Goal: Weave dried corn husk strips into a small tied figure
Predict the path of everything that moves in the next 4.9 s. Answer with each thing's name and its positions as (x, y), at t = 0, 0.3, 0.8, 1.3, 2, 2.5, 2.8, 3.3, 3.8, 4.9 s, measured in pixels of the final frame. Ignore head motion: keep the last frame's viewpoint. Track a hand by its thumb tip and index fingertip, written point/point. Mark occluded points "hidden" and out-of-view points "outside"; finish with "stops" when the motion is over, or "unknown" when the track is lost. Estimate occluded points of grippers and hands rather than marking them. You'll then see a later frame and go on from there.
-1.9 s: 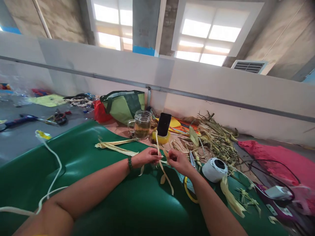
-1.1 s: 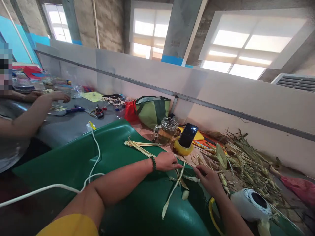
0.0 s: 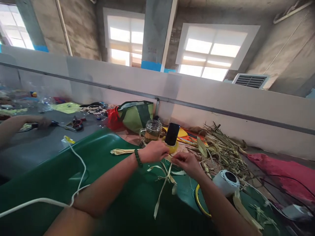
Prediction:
pale corn husk, split into strips: (168, 157) (167, 145) (167, 154) (173, 151) (174, 151) (174, 151) (174, 153) (164, 141) (169, 149) (152, 136)
left hand: (167, 155)/(165, 158) (152, 135)/(153, 137) (171, 148)/(166, 154) (175, 159)/(168, 160) (173, 162)/(170, 163) (170, 162)/(168, 164) (166, 159)/(168, 160) (161, 152)/(162, 152) (176, 153)/(177, 159) (154, 129)/(156, 131)
right hand: (171, 160)/(172, 162) (179, 154)/(181, 159) (168, 161)/(171, 168) (172, 158)/(171, 161) (170, 161)/(173, 165) (171, 162)/(173, 165) (175, 166)/(177, 170) (255, 155)/(251, 159) (171, 157)/(171, 166) (169, 160)/(171, 169)

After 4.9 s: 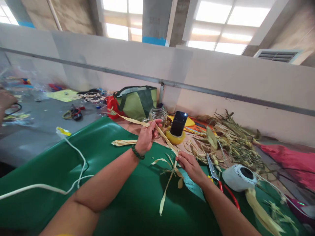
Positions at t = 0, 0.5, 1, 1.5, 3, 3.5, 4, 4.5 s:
pale corn husk, split into strips: (155, 127) (181, 140) (183, 142) (183, 144) hidden (184, 144) (187, 151) (187, 154)
left hand: (158, 119)/(161, 122) (180, 151)/(179, 152) (180, 152)/(180, 152) (178, 154)/(179, 155) unknown
right hand: (176, 154)/(178, 163) (180, 151)/(180, 154) (180, 153)/(179, 157) (178, 153)/(181, 156) unknown

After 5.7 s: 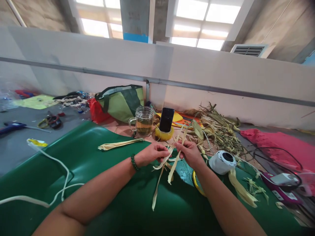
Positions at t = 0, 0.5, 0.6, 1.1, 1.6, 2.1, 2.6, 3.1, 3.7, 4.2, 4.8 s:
pale corn husk, split into strips: (176, 157) (178, 144) (181, 143) (182, 141) (186, 140) (174, 144) (184, 151) (189, 145) (241, 94) (241, 98) (241, 101)
left hand: (174, 154)/(168, 158) (178, 156)/(171, 162) (176, 155)/(170, 161) (177, 152)/(168, 160) (172, 146)/(176, 165) (177, 156)/(169, 163) (179, 165)/(170, 171) (178, 167)/(175, 166) (166, 145)/(165, 149) stops
right hand: (174, 143)/(176, 149) (172, 148)/(169, 145) (173, 147)/(171, 148) (182, 137)/(179, 144) (185, 137)/(185, 143) (173, 145)/(173, 149) (184, 141)/(183, 150) (182, 141)/(180, 159) (230, 100)/(222, 105) unknown

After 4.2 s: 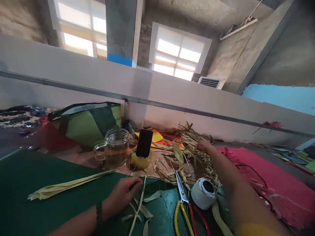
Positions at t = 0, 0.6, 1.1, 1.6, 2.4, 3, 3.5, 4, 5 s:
pale corn husk, split into strips: (211, 123) (211, 124) (199, 135) (159, 164) (152, 182) (160, 179) (158, 181) (190, 168) (160, 176)
broad dried corn husk, torn into a bunch of strips: hidden hidden (171, 170) (157, 173) (136, 176) (140, 178) (141, 176) (196, 153) (147, 171)
left hand: (141, 183)/(141, 190) (140, 183)/(140, 190) (140, 176)/(147, 188) unknown

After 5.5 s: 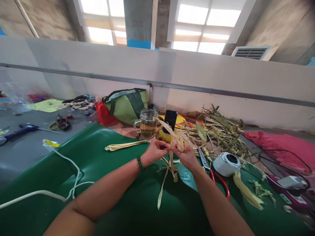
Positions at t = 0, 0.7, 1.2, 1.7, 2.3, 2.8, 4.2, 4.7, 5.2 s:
pale corn husk, split into strips: (182, 141) (199, 139) (198, 136) (191, 138) (183, 142) (185, 142) (180, 147) (235, 167) (154, 143)
broad dried corn husk, torn into a bunch of strips: (173, 139) (197, 132) (191, 133) (176, 134) (173, 143) (171, 141) (168, 141) (223, 146) (131, 119)
left hand: (172, 150)/(169, 154) (158, 133)/(157, 134) (177, 147)/(170, 154) (172, 139)/(170, 147) (173, 143)/(169, 147) (173, 145)/(169, 148) (169, 149)/(167, 151) (157, 136)/(154, 137) (140, 125)/(140, 124)
right hand: (170, 148)/(173, 150) (187, 140)/(192, 142) (179, 138)/(182, 141) (174, 140)/(174, 149) (165, 151)/(168, 149) (173, 143)/(173, 151) (169, 148)/(170, 151) (227, 152)/(224, 161) (151, 146)/(156, 150)

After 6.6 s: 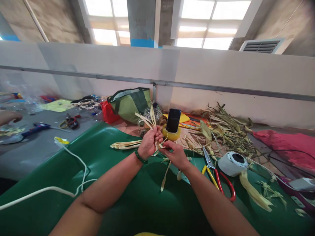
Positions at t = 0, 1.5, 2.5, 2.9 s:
right hand: (159, 149)/(163, 150) (166, 148)/(164, 146) (162, 146)/(165, 148) (165, 144)/(164, 146)

